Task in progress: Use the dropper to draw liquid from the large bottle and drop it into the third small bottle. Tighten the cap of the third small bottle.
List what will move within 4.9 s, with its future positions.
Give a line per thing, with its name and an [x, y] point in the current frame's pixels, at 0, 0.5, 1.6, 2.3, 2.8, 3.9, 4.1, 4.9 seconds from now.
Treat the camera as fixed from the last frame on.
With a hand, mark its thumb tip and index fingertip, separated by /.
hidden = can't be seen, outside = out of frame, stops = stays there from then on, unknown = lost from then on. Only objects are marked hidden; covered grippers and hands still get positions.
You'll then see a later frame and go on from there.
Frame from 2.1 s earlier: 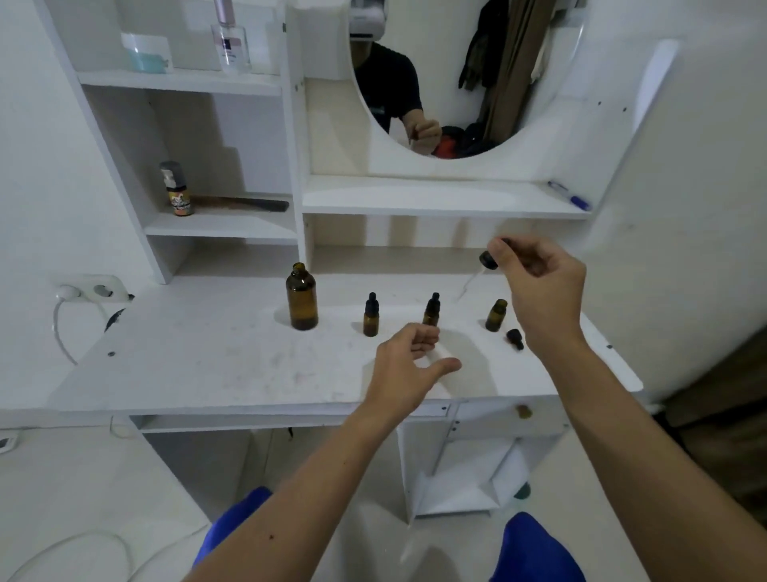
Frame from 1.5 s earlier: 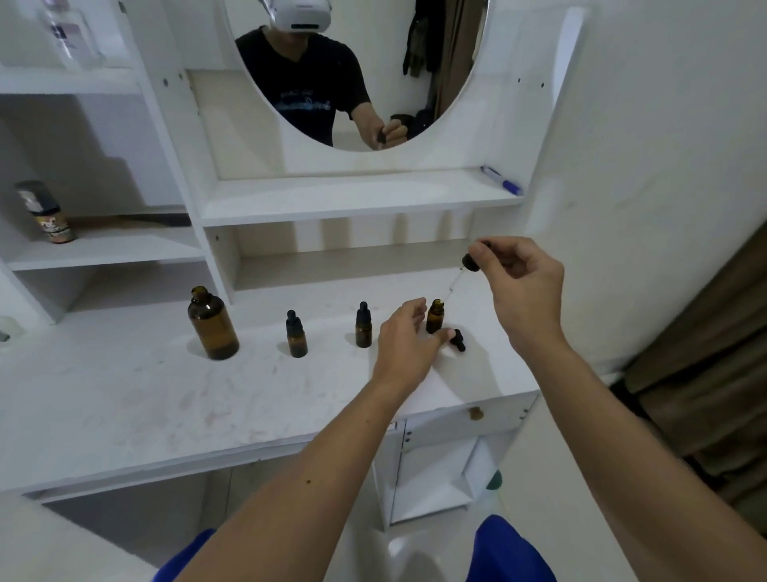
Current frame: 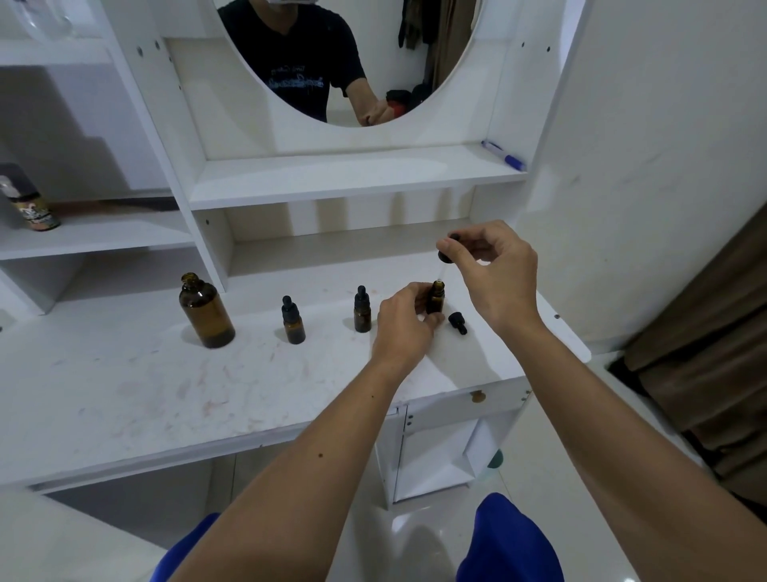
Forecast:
large glass dropper with black cap: [447, 253] [450, 232] [175, 235] [190, 279] stops
small black dropper cap: [458, 323] [458, 323] [458, 323] [458, 323] [458, 323] [458, 323] [460, 320] [461, 276]
left hand: [438, 315]/[433, 287] [425, 343]/[404, 305] [218, 339]/[186, 312] [212, 334]/[191, 313] [218, 340]/[171, 313] [434, 319]/[415, 288] [442, 308]/[425, 285] [437, 305]/[433, 292]
right hand: [442, 244]/[451, 243] [452, 217]/[459, 212] [167, 223]/[172, 213] [178, 266]/[177, 259] [219, 261]/[217, 243] [448, 329]/[464, 320] [455, 326]/[464, 324] [473, 280]/[464, 267]

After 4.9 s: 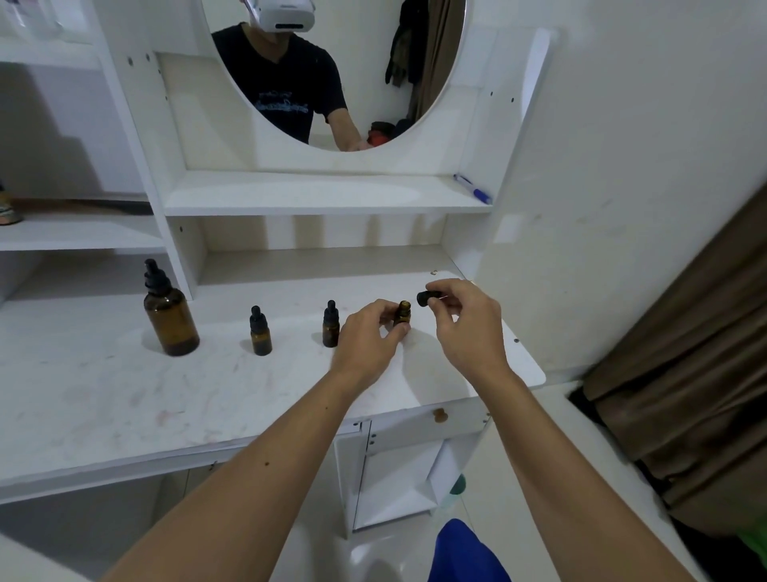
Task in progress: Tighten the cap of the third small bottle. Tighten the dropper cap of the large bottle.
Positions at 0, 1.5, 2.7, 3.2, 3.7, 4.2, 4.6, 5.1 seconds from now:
small black dropper cap: [428, 296] [405, 302] stops
left hand: [405, 324]/[401, 310] [398, 322]/[400, 313] [399, 323]/[400, 315] [393, 327]/[399, 316] [404, 326]/[394, 306] [271, 381]/[268, 352] [176, 378]/[153, 338] [188, 338]/[171, 312]
right hand: [438, 300]/[431, 287] [410, 307]/[411, 297] [404, 308]/[407, 303] [401, 308]/[408, 307] [398, 311]/[409, 296] [354, 308]/[376, 285] [182, 305]/[204, 267] [164, 288]/[167, 270]

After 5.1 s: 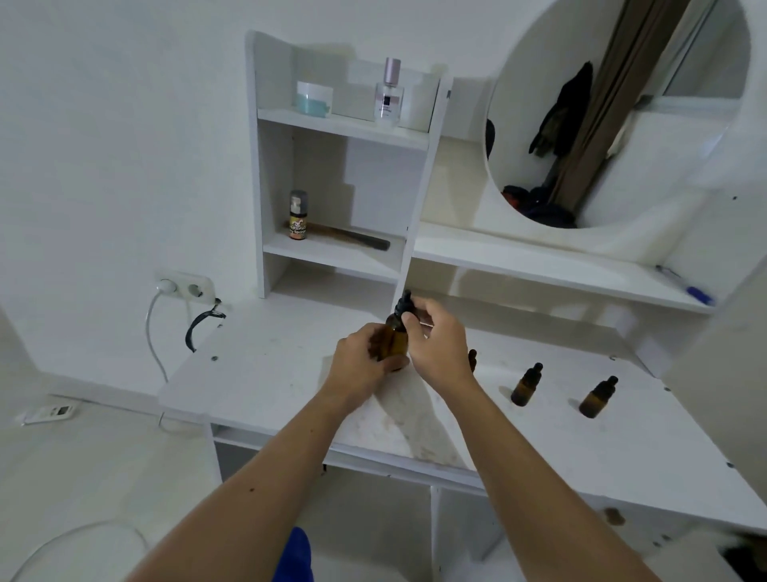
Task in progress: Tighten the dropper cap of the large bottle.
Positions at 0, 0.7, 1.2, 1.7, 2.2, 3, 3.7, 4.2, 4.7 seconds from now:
left hand: [408, 360]/[393, 334] [409, 361]/[392, 335] [411, 362]/[391, 335] [412, 362]/[392, 336] [411, 364]/[392, 336] [411, 364]/[391, 337] [412, 362]/[391, 335] [389, 379]/[370, 336] [376, 398]/[369, 360]
right hand: [409, 316]/[409, 301] [404, 314]/[407, 306] [399, 307]/[415, 294] [396, 307]/[419, 293] [410, 317]/[396, 298] [393, 316]/[409, 307] [393, 316]/[409, 305] [394, 392]/[413, 357] [396, 402]/[413, 372]

